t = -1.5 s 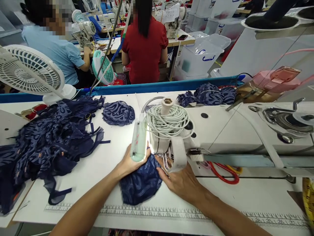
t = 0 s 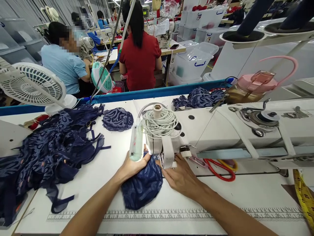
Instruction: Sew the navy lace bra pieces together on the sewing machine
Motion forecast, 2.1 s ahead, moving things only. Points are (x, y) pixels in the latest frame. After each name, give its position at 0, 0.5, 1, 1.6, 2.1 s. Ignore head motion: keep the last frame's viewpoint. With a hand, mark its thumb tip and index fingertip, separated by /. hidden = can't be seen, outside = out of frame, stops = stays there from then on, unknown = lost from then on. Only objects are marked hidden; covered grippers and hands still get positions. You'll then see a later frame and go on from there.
navy lace bra cups: (142, 184) (143, 182) (133, 210) outside (163, 222)
left hand: (150, 154)/(148, 153) (148, 152)/(148, 153) (135, 170)/(135, 174) (160, 214)/(154, 203) (161, 199)/(152, 202)
right hand: (164, 166)/(159, 167) (165, 164)/(158, 164) (159, 178)/(154, 179) (163, 196)/(157, 197) (164, 204)/(167, 210)

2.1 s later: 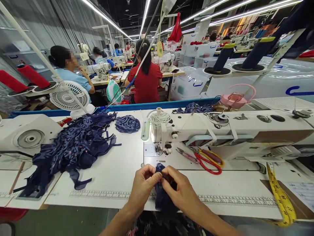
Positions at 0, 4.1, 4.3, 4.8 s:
navy lace bra cups: (162, 188) (129, 130) stops
navy lace bra band with straps: hidden (156, 167) (154, 172) (167, 179)
left hand: (161, 172)/(155, 177) (115, 167)/(125, 166) (131, 184)/(135, 174) (164, 201)/(168, 187)
right hand: (163, 177)/(165, 182) (210, 167)/(196, 156) (194, 186)/(185, 169) (174, 175)/(171, 172)

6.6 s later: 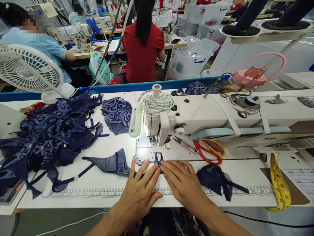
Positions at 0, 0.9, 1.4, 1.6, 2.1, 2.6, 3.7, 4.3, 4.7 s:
navy lace bra band with straps: (158, 163) (158, 164) (162, 168) (162, 167) (161, 173) (164, 185) (144, 176) (149, 178) (154, 183)
scissors with red and yellow handles: (201, 146) (201, 146) (201, 146) (201, 146) (201, 146) (201, 146) (191, 152) (190, 151) (213, 180)
left hand: (159, 190)/(161, 169) (152, 170)/(154, 166) (155, 172)/(156, 178) (160, 172)/(159, 171) (161, 174)/(158, 183) (170, 190)/(163, 185) (142, 181)/(138, 184) (146, 177)/(143, 183) (150, 181)/(148, 186)
right hand: (168, 174)/(160, 166) (168, 173)/(159, 166) (168, 173)/(166, 158) (165, 171)/(163, 160) (162, 178)/(162, 164) (162, 189)/(160, 167) (206, 146)/(199, 142) (207, 157)/(196, 148) (197, 178)/(199, 173)

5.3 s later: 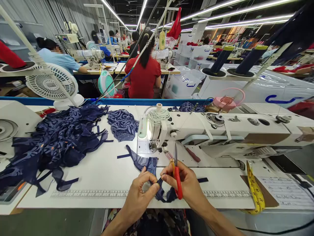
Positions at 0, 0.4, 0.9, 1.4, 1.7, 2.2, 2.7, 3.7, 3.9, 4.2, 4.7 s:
navy lace bra band with straps: (160, 184) (160, 182) (156, 182) (155, 182) (160, 180) (160, 176) (159, 177) (156, 181) stops
scissors with red and yellow handles: (177, 176) (176, 178) (178, 186) (179, 186) (175, 184) (179, 180) (177, 191) (190, 190) (191, 189) (190, 188) (188, 188)
left hand: (158, 183)/(155, 189) (160, 180)/(159, 186) (158, 176)/(156, 181) (156, 176)/(154, 181) (158, 171)/(158, 174) (161, 177)/(154, 162) (161, 179)/(166, 176) (164, 183)/(163, 188) (165, 183)/(165, 186) (165, 183)/(166, 182) (165, 183)/(166, 185)
right hand: (162, 176)/(168, 175) (161, 176)/(167, 176) (174, 193)/(181, 189) (174, 190)/(191, 191) (162, 187)/(170, 184) (164, 183)/(172, 181) (162, 188)/(171, 188) (194, 189)/(197, 185) (194, 187)/(198, 186) (193, 188)/(198, 187) (190, 189)/(197, 190)

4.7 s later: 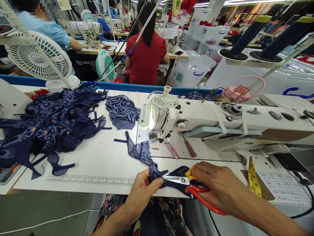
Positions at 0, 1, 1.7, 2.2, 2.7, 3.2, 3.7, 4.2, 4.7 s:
navy lace bra band with straps: (156, 172) (155, 170) (145, 165) (152, 166) (161, 154) (151, 155) (154, 156) stops
scissors with red and yellow handles: (191, 183) (196, 178) (219, 162) stops
left hand: (165, 176)/(166, 176) (161, 172)/(160, 171) (137, 159)/(143, 156) (139, 159)/(145, 150) (97, 158)/(90, 150) (159, 180)/(160, 158) (149, 171)/(156, 159) (151, 175)/(157, 162) (150, 172)/(158, 162)
right hand: (191, 182)/(198, 183) (188, 182)/(199, 182) (219, 165)/(221, 162) (165, 182)/(162, 163) (182, 157)/(176, 155) (175, 158)/(173, 157) (164, 162)/(156, 158) (163, 166)/(156, 162) (163, 166)/(155, 160)

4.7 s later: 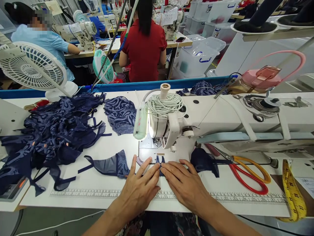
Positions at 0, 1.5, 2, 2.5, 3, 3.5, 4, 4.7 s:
navy lace bra cups: (120, 116) (120, 116) (120, 116) (120, 116) (121, 119) (31, 164) (82, 165) (94, 159)
navy lace bra band with straps: (160, 165) (169, 167) (176, 161) (173, 165) (176, 162) (185, 165) stops
left hand: (155, 184)/(164, 172) (154, 158)/(158, 148) (138, 165)/(138, 153) (110, 151)/(118, 150) (114, 115)/(112, 114) (61, 139)/(74, 131) (42, 162)/(61, 160) (77, 159)/(94, 160)
right hand: (170, 176)/(160, 169) (168, 159)/(164, 161) (165, 167)/(159, 168) (163, 170)/(157, 169) (163, 171)/(157, 170) (128, 163)/(120, 147) (128, 169)/(113, 165) (120, 180)/(125, 155)

